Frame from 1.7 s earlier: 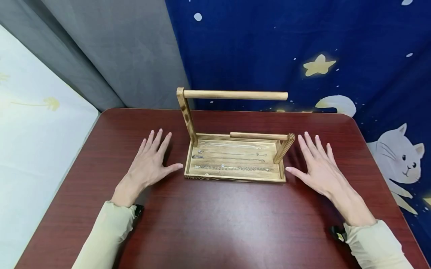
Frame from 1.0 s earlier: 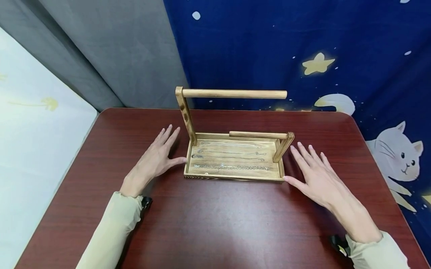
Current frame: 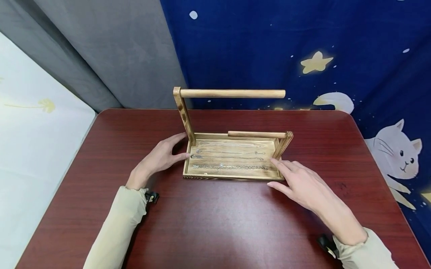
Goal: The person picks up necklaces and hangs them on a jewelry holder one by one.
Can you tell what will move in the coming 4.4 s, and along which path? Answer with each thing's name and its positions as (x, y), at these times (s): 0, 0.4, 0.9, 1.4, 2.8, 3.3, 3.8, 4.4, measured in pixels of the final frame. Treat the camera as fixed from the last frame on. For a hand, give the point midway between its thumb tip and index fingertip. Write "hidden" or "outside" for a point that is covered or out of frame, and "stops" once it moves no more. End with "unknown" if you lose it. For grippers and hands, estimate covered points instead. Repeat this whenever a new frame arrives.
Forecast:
right hand: (266, 172) (258, 171) (251, 168) (248, 166) (244, 168) (244, 169) (245, 165) (243, 164)

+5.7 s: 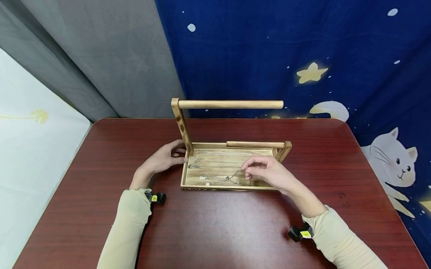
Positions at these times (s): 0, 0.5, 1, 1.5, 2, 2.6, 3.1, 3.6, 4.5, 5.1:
chunky silver link necklace: (231, 179) (230, 177) (233, 176) (237, 172) (243, 168) (257, 164) (279, 155) (293, 152) (306, 145) (306, 132)
right hand: (240, 171) (239, 171) (242, 167) (245, 163) (250, 159) (267, 146) (285, 140) (301, 135) (323, 124) (323, 107)

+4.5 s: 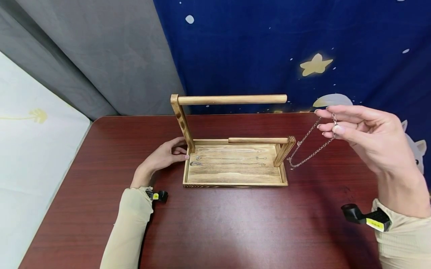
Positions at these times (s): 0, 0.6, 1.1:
chunky silver link necklace: (311, 141) (311, 128) (300, 115)
right hand: (330, 118) (329, 100) (316, 89)

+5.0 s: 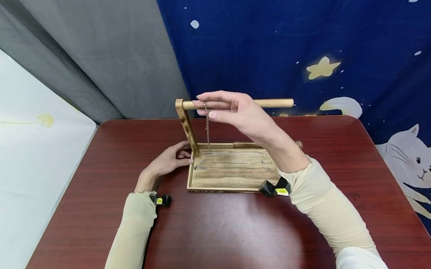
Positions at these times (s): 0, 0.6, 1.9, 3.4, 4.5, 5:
right hand: (199, 106) (191, 117) (213, 126) (242, 141) (250, 161) (251, 164)

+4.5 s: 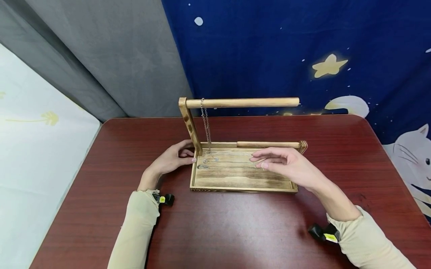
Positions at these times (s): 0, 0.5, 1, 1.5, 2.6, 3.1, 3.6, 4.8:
right hand: (254, 160) (254, 164) (252, 166) (252, 167) (246, 167) (244, 168) (243, 169) (243, 172)

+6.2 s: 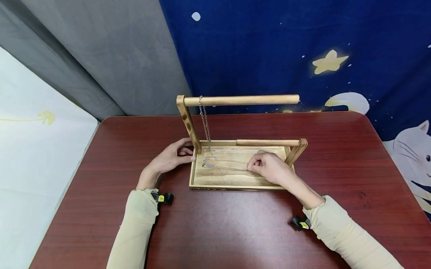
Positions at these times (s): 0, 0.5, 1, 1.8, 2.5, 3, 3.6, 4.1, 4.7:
thin necklace with elongated dark pendant: (234, 169) (235, 170) (237, 170) (240, 171) (247, 172) (253, 170) (257, 168) (267, 165) (279, 162)
right hand: (245, 169) (245, 169) (243, 166) (242, 170) (246, 167) (251, 163) (258, 162) (270, 159) (286, 156)

